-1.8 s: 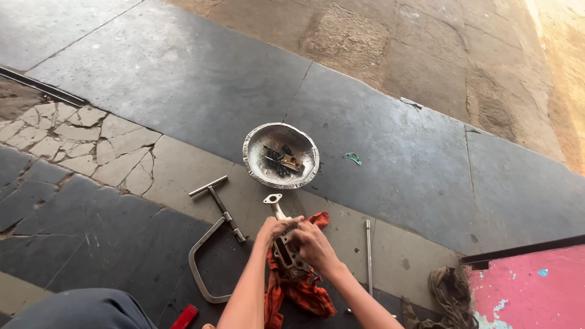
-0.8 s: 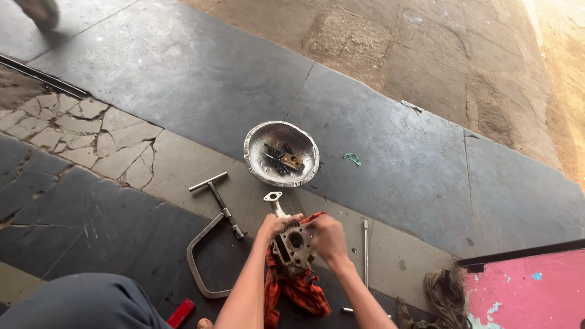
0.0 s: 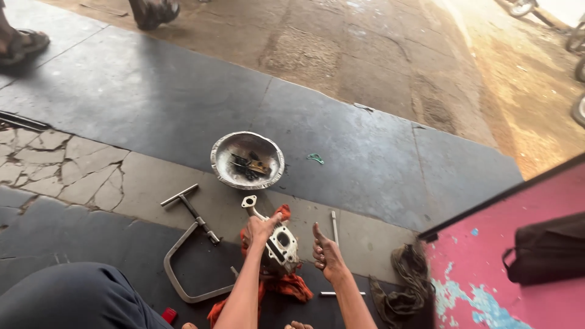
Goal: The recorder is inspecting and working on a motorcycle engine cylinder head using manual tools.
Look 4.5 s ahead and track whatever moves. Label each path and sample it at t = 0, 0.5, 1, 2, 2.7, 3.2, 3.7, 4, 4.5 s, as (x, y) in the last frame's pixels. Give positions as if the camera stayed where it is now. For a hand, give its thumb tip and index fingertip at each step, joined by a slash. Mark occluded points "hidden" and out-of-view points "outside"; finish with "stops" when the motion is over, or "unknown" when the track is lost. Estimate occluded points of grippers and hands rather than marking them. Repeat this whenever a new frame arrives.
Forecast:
motorcycle cylinder head with intake pipe: (281, 248) (293, 254) (295, 245) (277, 257) (274, 251) (277, 250) stops
thin dark metal tool: hidden (318, 259) (320, 261) (316, 264) (299, 261) (295, 265) (301, 268) (295, 267) hidden
left hand: (281, 216)/(268, 226) (290, 220)/(273, 229) (278, 213)/(274, 225) (244, 237)/(240, 246) (273, 224)/(264, 231) stops
right hand: (316, 224)/(318, 242) (313, 257)/(317, 258) (322, 264)/(318, 257) (316, 266)/(308, 262) (293, 258)/(295, 259) (289, 259)/(290, 264) (297, 261)/(297, 263) (291, 263)/(293, 266) (292, 260)/(295, 259)

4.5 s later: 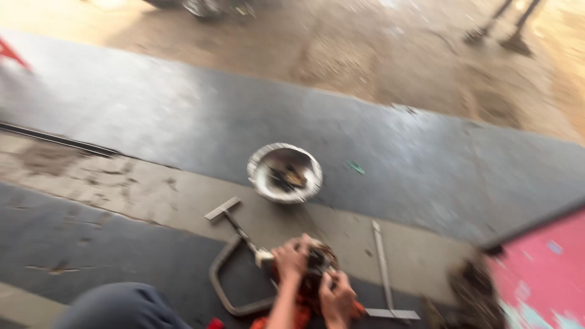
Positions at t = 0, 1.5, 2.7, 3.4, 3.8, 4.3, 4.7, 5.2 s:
left hand: (305, 237)/(296, 240) (304, 244)/(297, 247) (313, 264)/(305, 262) (307, 275)/(310, 275) (309, 271)/(311, 271) (305, 273)/(308, 272) (321, 273)/(312, 272) (313, 269)/(307, 269)
right hand: (327, 273)/(330, 272) (330, 273)/(333, 273) (334, 270)/(340, 280) (333, 273)/(338, 283) (331, 274)/(336, 286) (329, 277)/(333, 289) (332, 280)/(334, 291) (331, 281)/(334, 296)

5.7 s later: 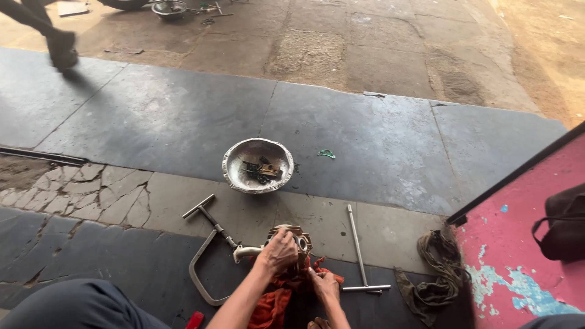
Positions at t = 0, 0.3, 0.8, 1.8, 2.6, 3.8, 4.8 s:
thin dark metal tool: (309, 263) (309, 265) (314, 267) (314, 270) (312, 270) (310, 272) (319, 270)
left hand: (290, 252)/(286, 249) (272, 211)/(268, 211) (261, 243)/(261, 232) (272, 246)/(264, 244) (274, 245)/(268, 253) (240, 238)/(234, 226) (240, 210)/(224, 189)

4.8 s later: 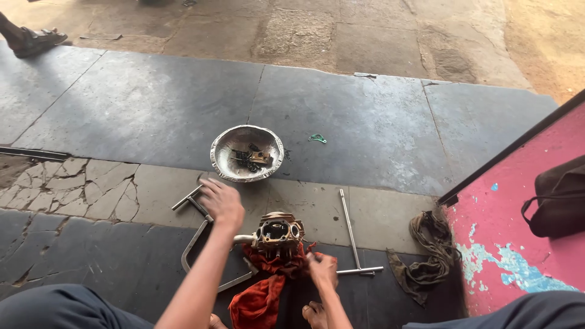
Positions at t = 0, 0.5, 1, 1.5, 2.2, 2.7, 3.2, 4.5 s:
left hand: (228, 200)/(210, 179) (266, 224)/(260, 221) (263, 224)/(262, 221) (264, 223)/(262, 220) (264, 226)/(264, 223) (265, 216)/(262, 213) (239, 227)/(239, 217) (266, 235)/(266, 229)
right hand: (309, 252)/(316, 254) (281, 222)/(289, 220) (284, 221)/(287, 225) (283, 220)/(287, 220) (283, 221)/(289, 221) (282, 219)/(285, 221) (315, 193)/(314, 190) (289, 226)/(292, 221)

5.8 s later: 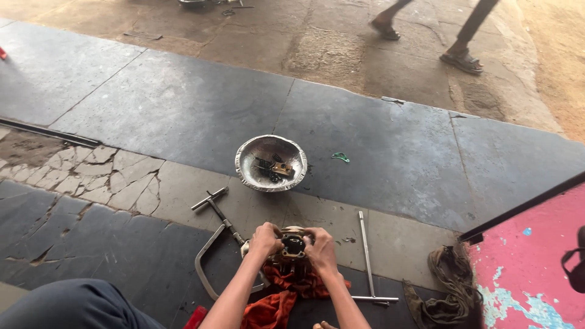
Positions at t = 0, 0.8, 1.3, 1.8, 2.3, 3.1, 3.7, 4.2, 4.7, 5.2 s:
right hand: (306, 236)/(305, 230) (304, 233)/(305, 231) (302, 235)/(303, 231) (303, 235)/(307, 232) (299, 233)/(305, 231) (297, 228)/(303, 228) (291, 251)/(292, 244) (292, 244)/(292, 242) (294, 248)/(295, 242) (296, 241)/(298, 236)

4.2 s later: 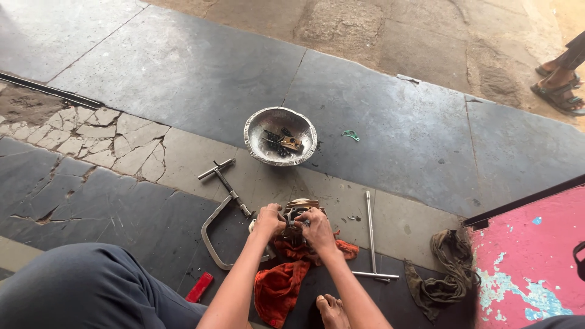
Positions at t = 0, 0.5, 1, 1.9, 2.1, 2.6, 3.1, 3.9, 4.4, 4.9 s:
motorcycle cylinder head with intake pipe: (296, 220) (297, 221) (297, 225) (303, 222) (313, 221) (302, 217) (298, 219) (297, 215) (299, 238) (312, 232)
orange rag: (292, 266) (292, 266) (292, 266) (292, 266) (292, 266) (290, 261) (321, 253) (342, 261) (328, 246) (343, 260)
thin dark metal tool: hidden hidden hidden (338, 203) (344, 219) hidden hidden (363, 230) hidden hidden
left hand: (283, 223)/(280, 207) (283, 226)/(280, 210) (281, 227)/(273, 208) (270, 247)/(266, 231) (283, 239)/(277, 223) (297, 191)/(288, 188) (310, 177)/(291, 178) (272, 181)/(265, 191) (311, 213)/(291, 202) (407, 217)/(400, 226)
right hand: (297, 221)/(297, 218) (299, 225)/(300, 219) (301, 218)/(303, 214) (339, 203)/(335, 206) (345, 220)/(340, 224) (332, 220)/(324, 230) (380, 250)/(377, 240) (348, 236)/(353, 241) (349, 221)/(338, 220) (395, 223)/(383, 223)

